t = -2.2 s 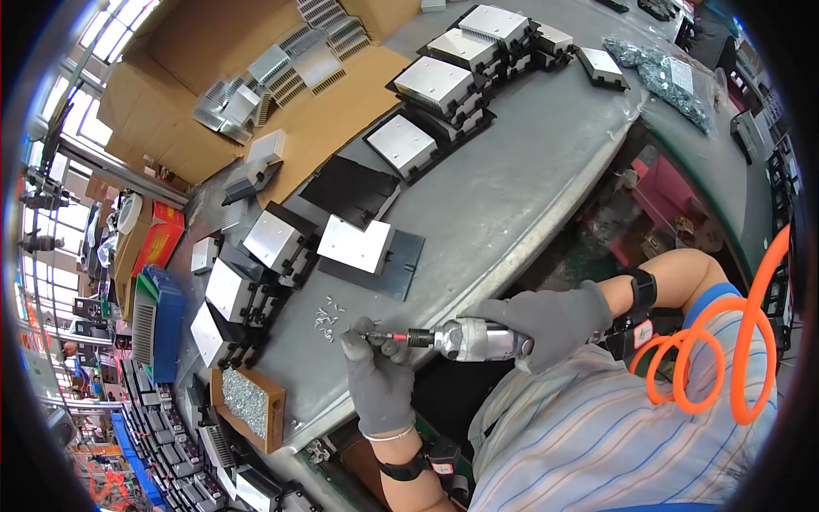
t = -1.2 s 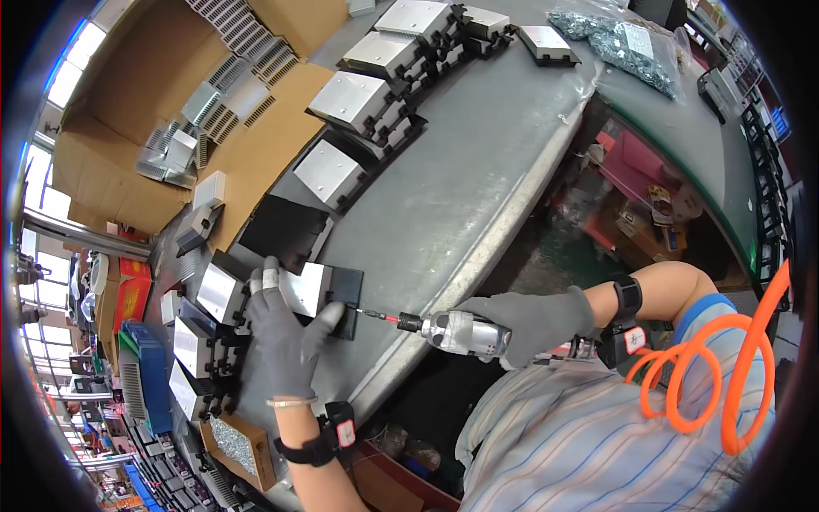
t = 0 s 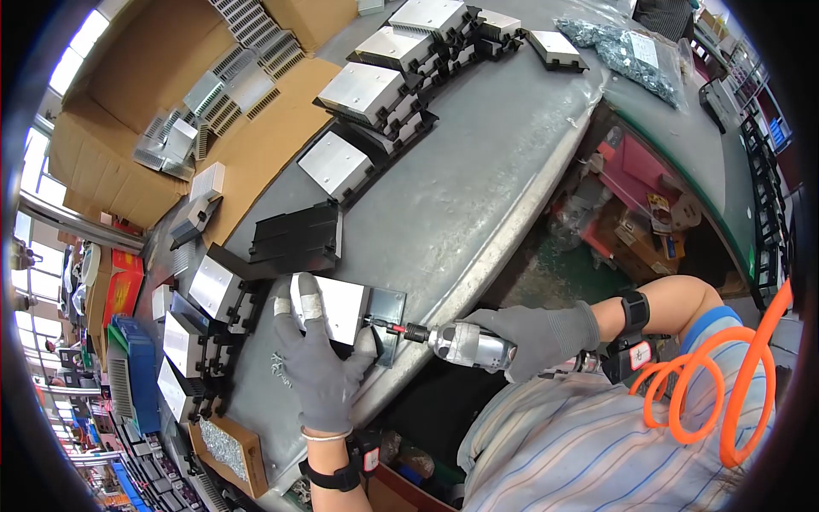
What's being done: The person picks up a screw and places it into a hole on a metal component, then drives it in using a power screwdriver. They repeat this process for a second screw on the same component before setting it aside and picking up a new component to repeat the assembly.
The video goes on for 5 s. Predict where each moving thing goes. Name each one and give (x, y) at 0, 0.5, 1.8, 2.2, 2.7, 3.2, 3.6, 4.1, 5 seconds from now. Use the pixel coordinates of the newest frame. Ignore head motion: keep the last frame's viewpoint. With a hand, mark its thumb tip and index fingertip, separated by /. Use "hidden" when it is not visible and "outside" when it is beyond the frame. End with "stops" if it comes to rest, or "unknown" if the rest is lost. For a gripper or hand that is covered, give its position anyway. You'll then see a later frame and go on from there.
silver pneumatic screwdriver: (481, 348) (477, 351) (514, 320) (502, 329) (464, 362) (465, 383) (472, 378) (480, 363) (511, 346)
silver heat sink on black plate: (346, 314) (345, 313) (344, 289) (178, 473) outside hidden hidden hidden hidden
small silver screw: hidden hidden hidden hidden hidden hidden hidden (352, 352) (371, 315)
left hand: (369, 331)/(305, 278) (364, 332)/(308, 279) (357, 332)/(287, 269) (205, 479)/(182, 501) (290, 393)/(280, 384) (274, 366)/(278, 356) (321, 363)/(328, 359) (346, 345)/(341, 341) (386, 323)/(386, 330)
right hand: (508, 379)/(464, 337) (500, 381)/(467, 348) (538, 357)/(493, 319) (526, 368)/(480, 326) (501, 397)/(452, 367) (502, 408)/(438, 380) (509, 401)/(449, 365) (520, 391)/(457, 348) (562, 371)/(486, 363)

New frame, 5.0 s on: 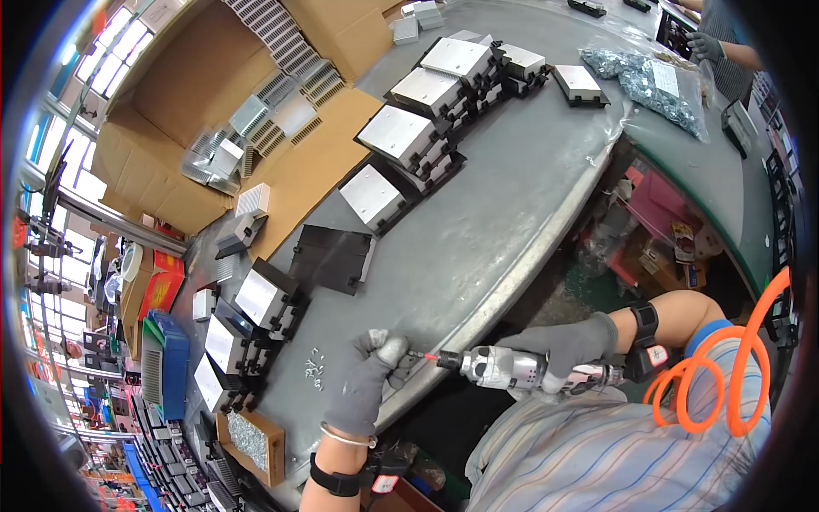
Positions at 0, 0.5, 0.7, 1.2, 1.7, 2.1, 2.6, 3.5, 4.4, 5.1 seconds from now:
silver pneumatic screwdriver: (512, 369) (528, 350) (540, 334) (539, 332) (520, 349) (511, 356) (512, 358) (499, 351) (500, 353) (518, 349)
silver heat sink on black plate: (333, 259) (333, 259) (319, 242) (354, 318) (369, 324) (375, 328) (374, 331) (378, 328) (389, 330) (381, 314)
small silver screw: (397, 334) (408, 316) (422, 285) (430, 287) (423, 317) (414, 321) (416, 324) (403, 316) (409, 321) hidden
left hand: (408, 342)/(408, 347) (411, 316)/(392, 293) (371, 245)/(350, 226) (375, 348)/(362, 346) (378, 356)/(377, 293) (413, 361)/(396, 295) (388, 345)/(399, 303) (394, 340)/(403, 300) (397, 358)/(407, 305) (322, 395)/(311, 391)
right hand: (552, 394)/(491, 382) (564, 382)/(504, 356) (575, 370)/(516, 342) (574, 363)/(517, 338) (550, 382)/(503, 356) (532, 381)/(496, 356) (536, 381)/(499, 351) (519, 374)/(492, 350) (523, 379)/(502, 356) (540, 374)/(505, 338)

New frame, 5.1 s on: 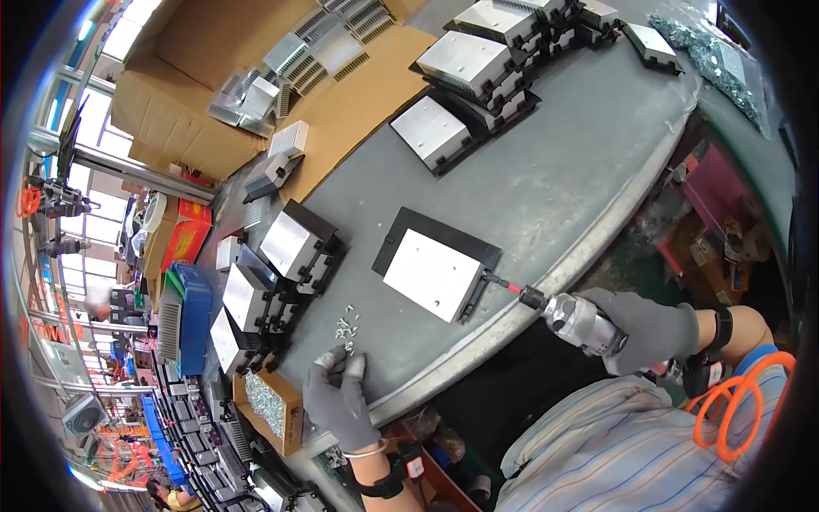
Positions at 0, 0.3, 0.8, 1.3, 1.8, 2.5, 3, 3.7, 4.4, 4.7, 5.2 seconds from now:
silver pneumatic screwdriver: (589, 328) (601, 347) (557, 397) (561, 405) (581, 361) (569, 360) (584, 352) (594, 345) (560, 386) (559, 387) (547, 402)
silver heat sink on black plate: (435, 269) (435, 269) (435, 269) (435, 269) (435, 269) (445, 276) (454, 272) (441, 287) stops
small silver screw: hidden hidden (430, 373) (434, 393) (472, 313) (464, 310) hidden hidden hidden hidden hidden
left hand: (353, 361)/(340, 356) (345, 358)/(340, 353) (413, 372)/(422, 361) (421, 394)/(431, 377) (461, 350)/(397, 280) (429, 307)/(466, 246) (463, 306)/(468, 235) (363, 318)/(337, 311) (361, 316)/(351, 309) (360, 317)/(346, 314) (388, 369)/(404, 360)
right hand: (610, 361)/(576, 313) (624, 382)/(583, 345) (598, 428)/(538, 378) (609, 431)/(536, 419) (605, 398)/(562, 351) (592, 399)/(557, 350) (607, 391)/(574, 345) (616, 385)/(571, 338) (590, 421)/(540, 366) (590, 422)/(541, 369) (582, 436)/(527, 382)

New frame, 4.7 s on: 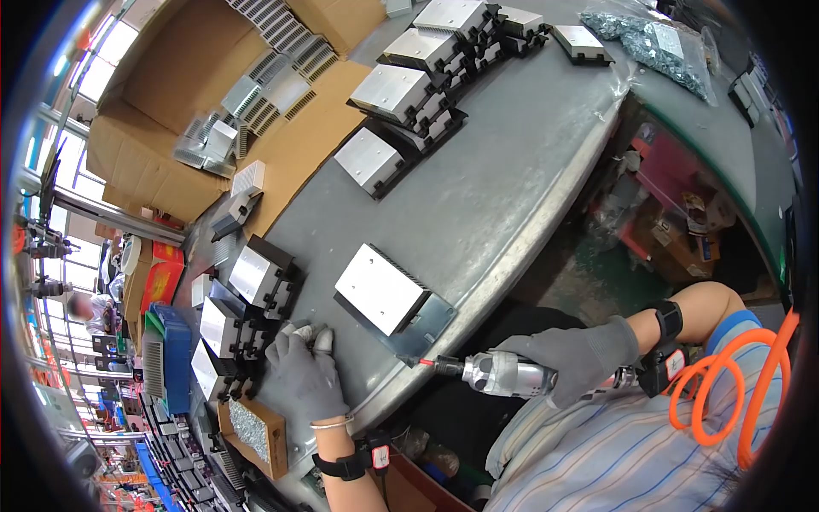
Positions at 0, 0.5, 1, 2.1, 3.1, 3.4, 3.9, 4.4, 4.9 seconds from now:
silver pneumatic screwdriver: (513, 376) (501, 391) (505, 395) (509, 381) (535, 357) (532, 338) stops
silver heat sink on black plate: (389, 298) (389, 298) (389, 298) (389, 298) (389, 298) (406, 287) stops
small silver screw: hidden (370, 379) (373, 386) (380, 370) (415, 327) (428, 304) stops
left hand: (322, 335)/(309, 333) (342, 372)/(361, 366) (362, 391)/(381, 373) (360, 368)/(380, 364) (431, 354)/(350, 287) (450, 312)/(393, 243) (440, 319)/(391, 249) stops
right hand: (551, 405)/(494, 362) (543, 419)/(481, 376) (561, 413)/(482, 413) (555, 410)/(490, 360) (568, 384)/(512, 341) (559, 372)/(517, 337) (552, 371)/(513, 335) stops

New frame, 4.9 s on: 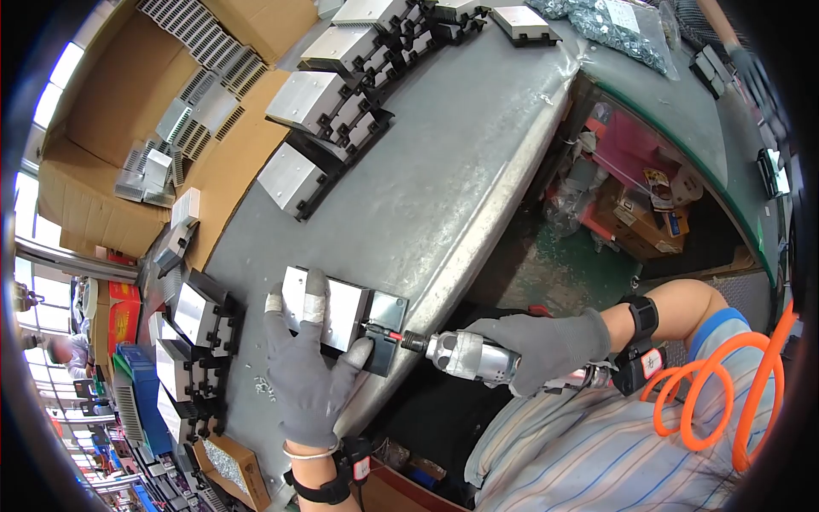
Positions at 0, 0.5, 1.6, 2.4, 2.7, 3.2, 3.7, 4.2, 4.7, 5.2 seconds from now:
silver pneumatic screwdriver: (480, 358) (476, 356) (432, 404) (423, 401) (438, 392) (490, 303) (485, 328) (481, 323) (479, 320) (472, 320)
silver heat sink on black plate: (342, 316) (340, 317) outside hidden hidden hidden hidden hidden hidden hidden
silver heat sink on black plate: (293, 178) (293, 178) (293, 178) (293, 178) (293, 178) (292, 178) (326, 292) stops
small silver screw: hidden hidden hidden (295, 397) (307, 389) (346, 257) (363, 291) (359, 286) stops
left hand: (377, 344)/(317, 278) (371, 344)/(316, 282) (267, 421)/(254, 416) (287, 403)/(280, 383) (297, 388)/(282, 372) (303, 201)/(266, 150) (381, 318)/(314, 250) (379, 314)/(317, 247) (380, 313)/(320, 247) (357, 315)/(328, 248)
right hand: (511, 393)/(462, 351) (508, 395)/(466, 360) (469, 432)/(417, 409) (469, 429)/(405, 385) (488, 410)/(422, 367) (541, 350)/(461, 316) (521, 359)/(463, 323) (516, 358)/(461, 323) (510, 354)/(462, 319) (511, 355)/(460, 333)

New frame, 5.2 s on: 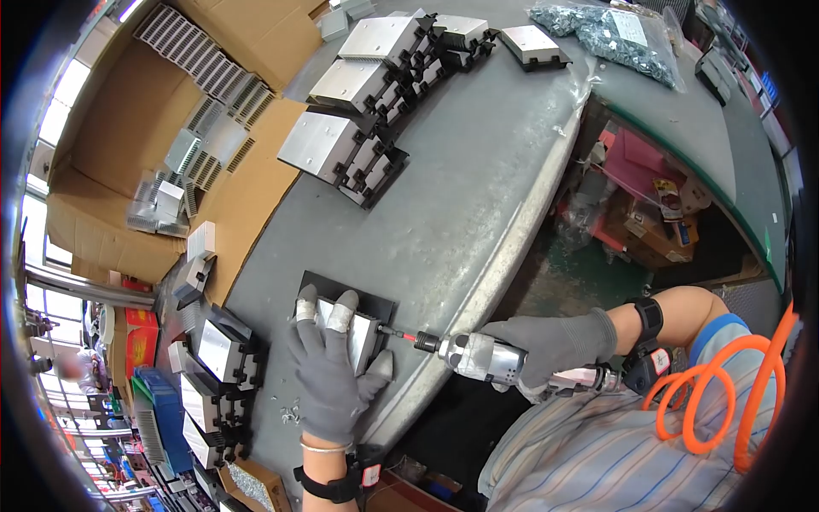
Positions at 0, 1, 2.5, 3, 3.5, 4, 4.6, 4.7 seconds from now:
silver pneumatic screwdriver: (489, 358) (471, 416) (500, 394) (489, 384) (484, 385) (491, 401) (470, 422) (468, 422)
small silver screw: hidden (338, 411) (380, 374) (375, 360) hidden hidden hidden hidden
left hand: (382, 356)/(352, 298) (317, 406)/(302, 390) (401, 407)/(338, 350) (398, 377)/(354, 305) (394, 377)/(355, 306) (315, 399)/(284, 388) (332, 417)/(320, 405) (332, 419)/(324, 404)
right hand: (525, 392)/(478, 369) (511, 444)/(453, 403) (537, 423)/(481, 392) (520, 416)/(475, 379) (511, 416)/(471, 388) (523, 430)/(478, 401) (510, 453)/(450, 409) (509, 449)/(448, 404)

